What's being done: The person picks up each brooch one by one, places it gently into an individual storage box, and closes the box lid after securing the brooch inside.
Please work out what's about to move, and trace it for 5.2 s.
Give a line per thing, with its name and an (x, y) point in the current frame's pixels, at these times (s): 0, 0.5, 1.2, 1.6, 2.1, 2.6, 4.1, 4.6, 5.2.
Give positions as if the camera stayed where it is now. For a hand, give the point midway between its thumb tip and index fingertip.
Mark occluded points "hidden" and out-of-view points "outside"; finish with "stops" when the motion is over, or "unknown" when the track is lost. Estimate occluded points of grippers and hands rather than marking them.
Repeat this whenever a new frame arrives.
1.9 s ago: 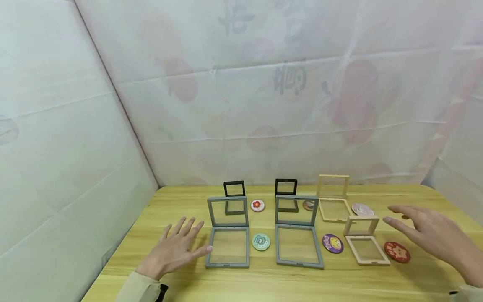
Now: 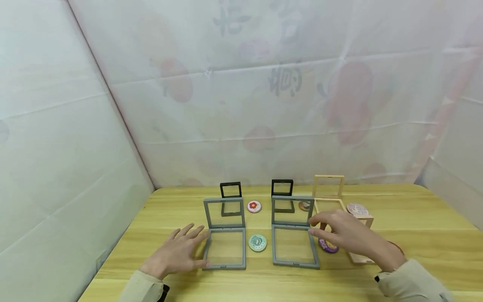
right hand: (313, 231) (298, 233) (283, 236) (275, 236) (270, 238) (264, 247) (259, 250) (258, 249) (257, 247)

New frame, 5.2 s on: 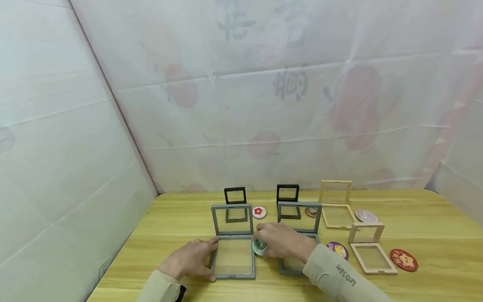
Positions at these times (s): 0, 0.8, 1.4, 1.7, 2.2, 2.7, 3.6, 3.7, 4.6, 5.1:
mint green round brooch: (261, 247) (253, 249) (247, 250) (245, 251) (241, 254) (239, 253) stops
left hand: (219, 267) (221, 265) (221, 265) (221, 264) (221, 264) (220, 264) (221, 265) (221, 264) (220, 250) (217, 241)
right hand: (263, 254) (257, 257) (250, 260) (248, 260) (243, 263) (240, 263) (239, 263) (239, 263) (254, 245) (256, 243)

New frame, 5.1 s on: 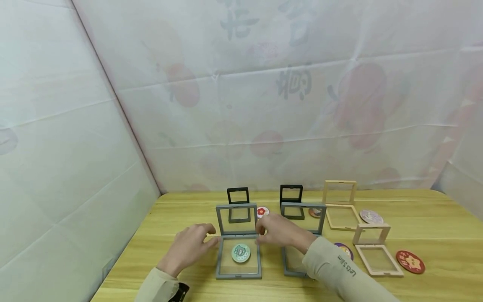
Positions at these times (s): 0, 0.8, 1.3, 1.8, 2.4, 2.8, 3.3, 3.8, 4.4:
left hand: (220, 242) (218, 222) (219, 218) (218, 215) (219, 212) (221, 213) (224, 213) (226, 213) (225, 220)
right hand: (260, 244) (260, 233) (258, 228) (255, 215) (256, 208) (256, 207) (258, 209) (257, 213) (259, 219)

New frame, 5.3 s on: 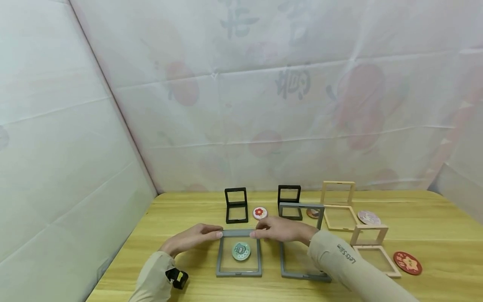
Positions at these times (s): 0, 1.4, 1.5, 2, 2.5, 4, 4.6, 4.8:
left hand: (224, 233) (225, 252) (224, 255) (224, 260) (225, 262) (224, 263) (227, 261) (234, 255)
right hand: (255, 237) (259, 254) (259, 256) (259, 258) (258, 261) (257, 263) (258, 261) (261, 251)

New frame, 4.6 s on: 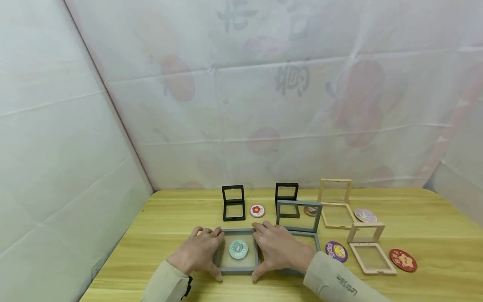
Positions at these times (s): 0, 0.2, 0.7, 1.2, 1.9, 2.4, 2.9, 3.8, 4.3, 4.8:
left hand: (225, 260) (231, 253) (248, 247) (258, 247) (268, 249) (274, 251) (279, 254) (281, 260) stops
right hand: (256, 259) (258, 249) (275, 244) (283, 243) (296, 245) (302, 244) (311, 245) (328, 249) (332, 257) (336, 260)

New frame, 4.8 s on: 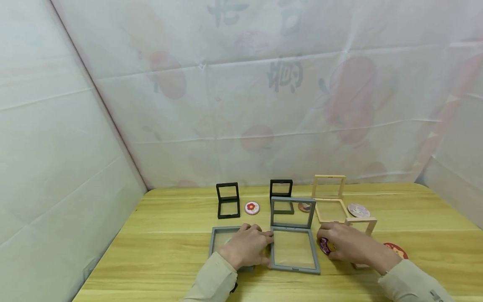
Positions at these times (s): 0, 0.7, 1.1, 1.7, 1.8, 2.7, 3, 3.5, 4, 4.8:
purple and yellow round brooch: (330, 247) (328, 245) (325, 243) (316, 242) (312, 241) (298, 242) stops
left hand: (278, 258) (278, 260) (278, 261) (278, 265) (278, 265) (280, 264) (280, 264) (280, 265) (281, 264) (275, 226)
right hand: (329, 255) (327, 253) (323, 251) (314, 248) (311, 247) (296, 249) (295, 249) (295, 251) (296, 247) (312, 233)

